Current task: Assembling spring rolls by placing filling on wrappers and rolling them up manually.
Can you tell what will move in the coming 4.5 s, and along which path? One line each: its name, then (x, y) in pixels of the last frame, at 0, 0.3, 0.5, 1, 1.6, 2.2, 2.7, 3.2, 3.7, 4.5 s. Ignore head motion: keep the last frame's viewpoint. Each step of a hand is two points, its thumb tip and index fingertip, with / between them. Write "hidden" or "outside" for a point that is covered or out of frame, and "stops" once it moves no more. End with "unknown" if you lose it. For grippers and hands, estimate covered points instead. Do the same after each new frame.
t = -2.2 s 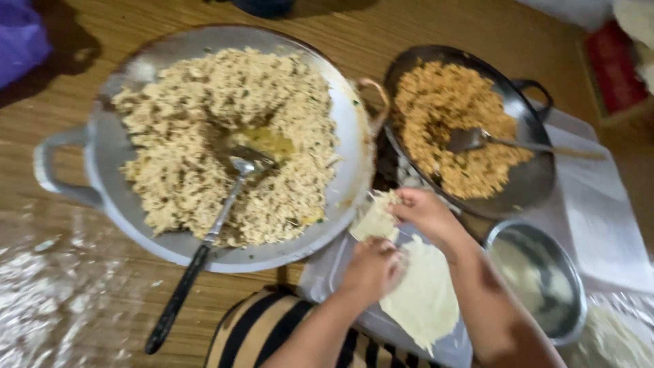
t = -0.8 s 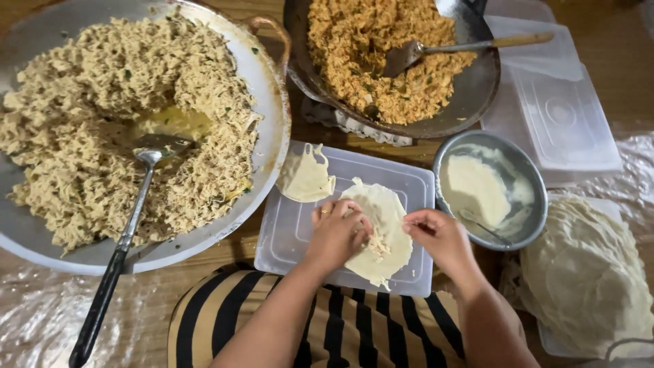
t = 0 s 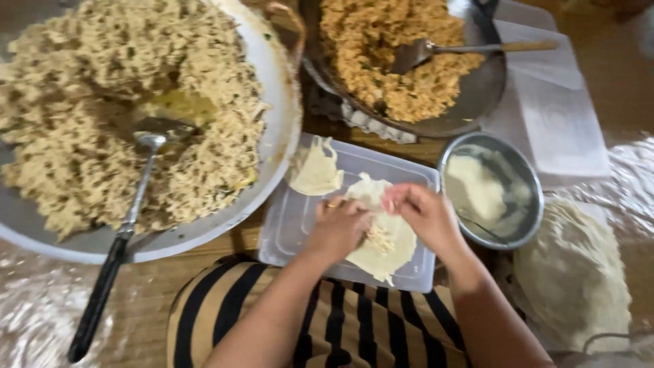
ragged-edged spring roll wrapper: (380, 231) (380, 231) (380, 231) (380, 231) (380, 231) (380, 231) (386, 225) (388, 211) (382, 215) (398, 225)
small metal spoon: (478, 225) (478, 225) (482, 230) (496, 236) (455, 228) (502, 222) (487, 228) stops
left hand: (366, 228)/(371, 218) (373, 234)/(376, 226) (358, 221)/(360, 203) (356, 216)/(359, 206) (360, 216)/(362, 209) (360, 268)/(357, 263) (365, 274)/(361, 258) (364, 224)/(364, 220) (348, 234)/(344, 224) (382, 269)/(386, 249)
right hand: (400, 205)/(392, 204) (425, 234)/(419, 223) (489, 229)/(494, 231) (516, 242)/(509, 242) (483, 253)/(480, 247) (514, 241)/(512, 241) (402, 271)/(404, 271) (388, 241)/(384, 235) (369, 247)/(369, 228) (422, 256)/(420, 250)

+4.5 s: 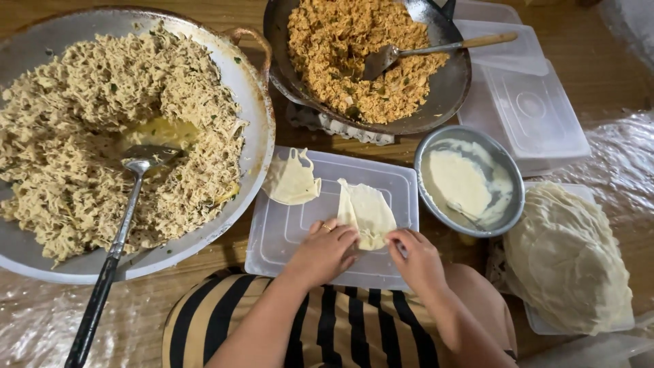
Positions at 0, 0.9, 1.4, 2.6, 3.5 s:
ragged-edged spring roll wrapper: (365, 217) (356, 207) (361, 198) (366, 181) (404, 279)
left hand: (353, 261)/(356, 241) (344, 227)/(345, 217) (346, 215)/(344, 207) (348, 189)/(354, 176) (333, 250)/(409, 233)
right hand: (390, 244)/(388, 238) (366, 234)/(368, 220) (372, 217)/(369, 206) (374, 194)/(376, 174) (394, 347)/(425, 267)

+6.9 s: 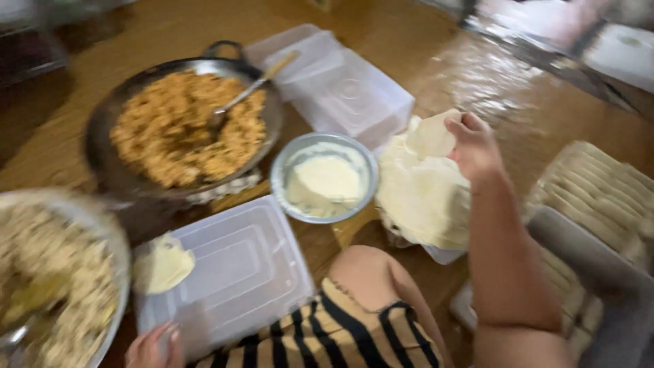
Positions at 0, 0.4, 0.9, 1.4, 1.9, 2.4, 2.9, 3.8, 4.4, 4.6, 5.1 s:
round spring roll wrapper: (433, 136) (278, 281) (226, 318) (206, 249) (218, 265) stops
pinch of shredded filling: hidden hidden hidden hidden hidden hidden (31, 246) (203, 277) (213, 277) (216, 278) (207, 277)
left hand: (174, 335)/(166, 329) (219, 332)/(191, 291) (169, 329)/(176, 336) (162, 283)/(163, 287) (202, 311)/(197, 314) (213, 288)/(212, 278) (237, 283)/(234, 268) (196, 281)/(199, 273) (224, 281)/(221, 280) (219, 283)/(216, 274) (223, 294)/(210, 269)
right hand: (450, 124)/(446, 120) (265, 254)/(254, 247) (226, 297)/(228, 299) (225, 253)/(226, 254) (253, 300)/(245, 292) (78, 259)/(74, 252) (52, 243)/(48, 233) (227, 276)/(214, 263) (234, 275)/(226, 266) (241, 268)/(235, 263) (232, 274)/(225, 264)

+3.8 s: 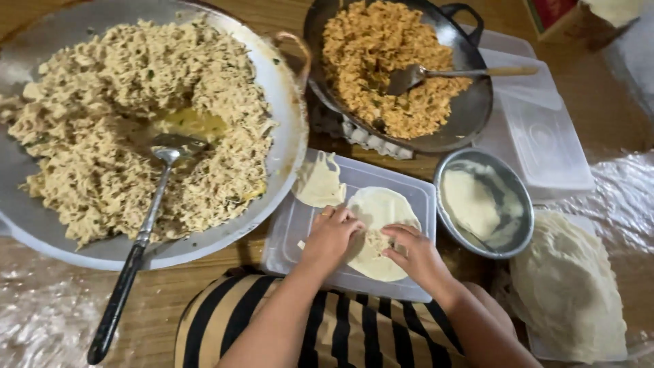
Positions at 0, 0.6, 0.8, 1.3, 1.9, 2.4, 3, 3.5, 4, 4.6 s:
small metal spoon: (470, 235) (470, 235) (470, 235) (470, 235) (478, 234) (514, 236) (481, 246) (422, 254) (483, 244) (483, 244)
pinch of shredded filling: (377, 242) (389, 251) (392, 254) (387, 248) (395, 256) (395, 256) (395, 256) (395, 256) (395, 256) hidden
left hand: (357, 236)/(360, 229) (382, 257)/(376, 252) (377, 255)/(376, 244) (373, 267)/(376, 235) (376, 254)/(367, 251) (367, 249)/(364, 239) (366, 246)/(364, 237) (356, 257)/(352, 250) (364, 287)/(363, 279) (362, 239)/(361, 233)
right hand: (383, 252)/(380, 233) (389, 257)/(389, 245) (401, 257)/(398, 248) (397, 258)/(394, 243) (479, 234)/(485, 238) (528, 243)/(529, 244) (512, 268)/(502, 259) (453, 279)/(441, 269) (475, 254)/(484, 252) (402, 246)/(402, 242)

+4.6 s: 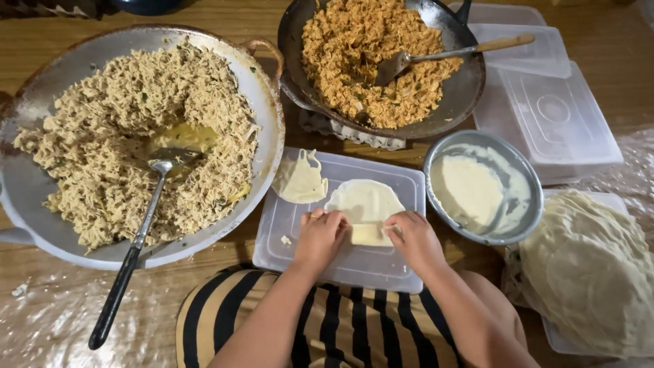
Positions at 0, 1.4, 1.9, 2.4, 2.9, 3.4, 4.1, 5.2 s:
left hand: (348, 230)/(345, 224) (354, 245)/(357, 244) (356, 254)/(364, 237) (354, 254)/(357, 234) (365, 260)/(375, 234) (352, 252)/(356, 230) (354, 225)/(350, 218) (353, 228)/(351, 221)
right hand: (388, 233)/(387, 229) (405, 254)/(406, 251) (374, 241)/(376, 242) (370, 251)/(370, 230) (375, 209)/(376, 208) (371, 244)/(370, 232) (377, 227)/(375, 223) (390, 232)/(383, 227)

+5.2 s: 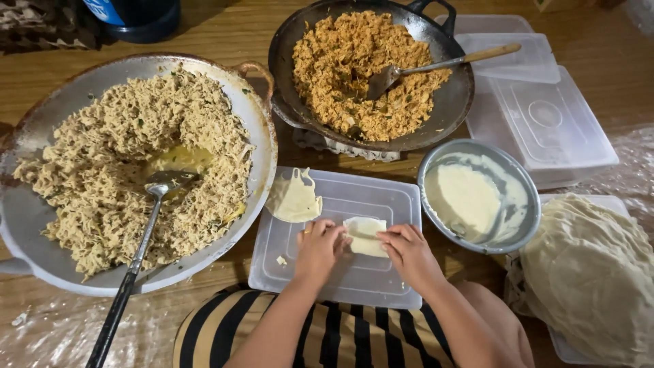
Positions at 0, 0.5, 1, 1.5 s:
round spring roll wrapper: (366, 237) (364, 233) (367, 222) (378, 262)
left hand: (348, 241)/(346, 235) (351, 246)/(352, 230) (352, 233)/(354, 219) (337, 241)/(392, 240)
right hand: (384, 245)/(377, 239) (381, 243)/(374, 232) (382, 232)/(376, 217) (394, 277)/(396, 230)

